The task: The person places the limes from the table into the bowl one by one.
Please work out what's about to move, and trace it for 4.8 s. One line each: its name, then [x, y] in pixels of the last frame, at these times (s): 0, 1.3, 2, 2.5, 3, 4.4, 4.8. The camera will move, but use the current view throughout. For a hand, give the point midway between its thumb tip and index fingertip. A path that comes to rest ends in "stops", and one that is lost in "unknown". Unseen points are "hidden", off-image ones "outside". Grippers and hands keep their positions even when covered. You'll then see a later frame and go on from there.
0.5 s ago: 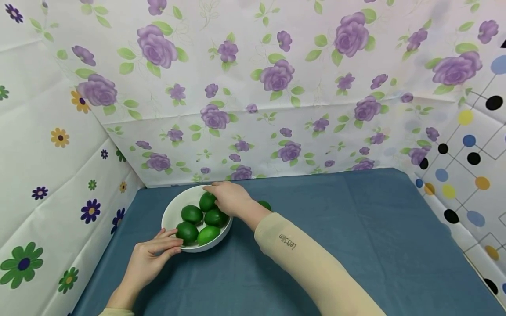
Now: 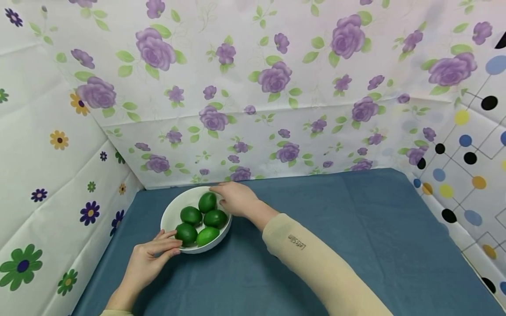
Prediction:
right hand: [213, 195] [244, 202] [248, 213] stops

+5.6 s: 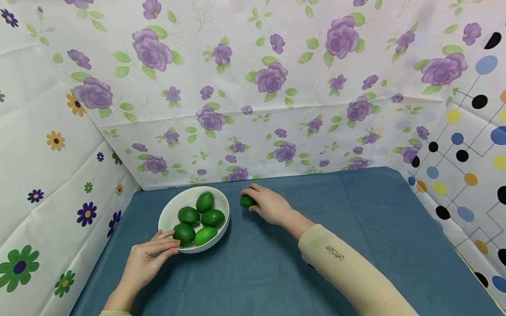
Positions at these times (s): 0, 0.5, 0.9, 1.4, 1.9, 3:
dark green lime: [248, 201] [241, 199] [234, 201] [227, 203] [216, 208] [196, 226]
right hand: [242, 201] [234, 199] [229, 201] [222, 203] [211, 208] [192, 225]

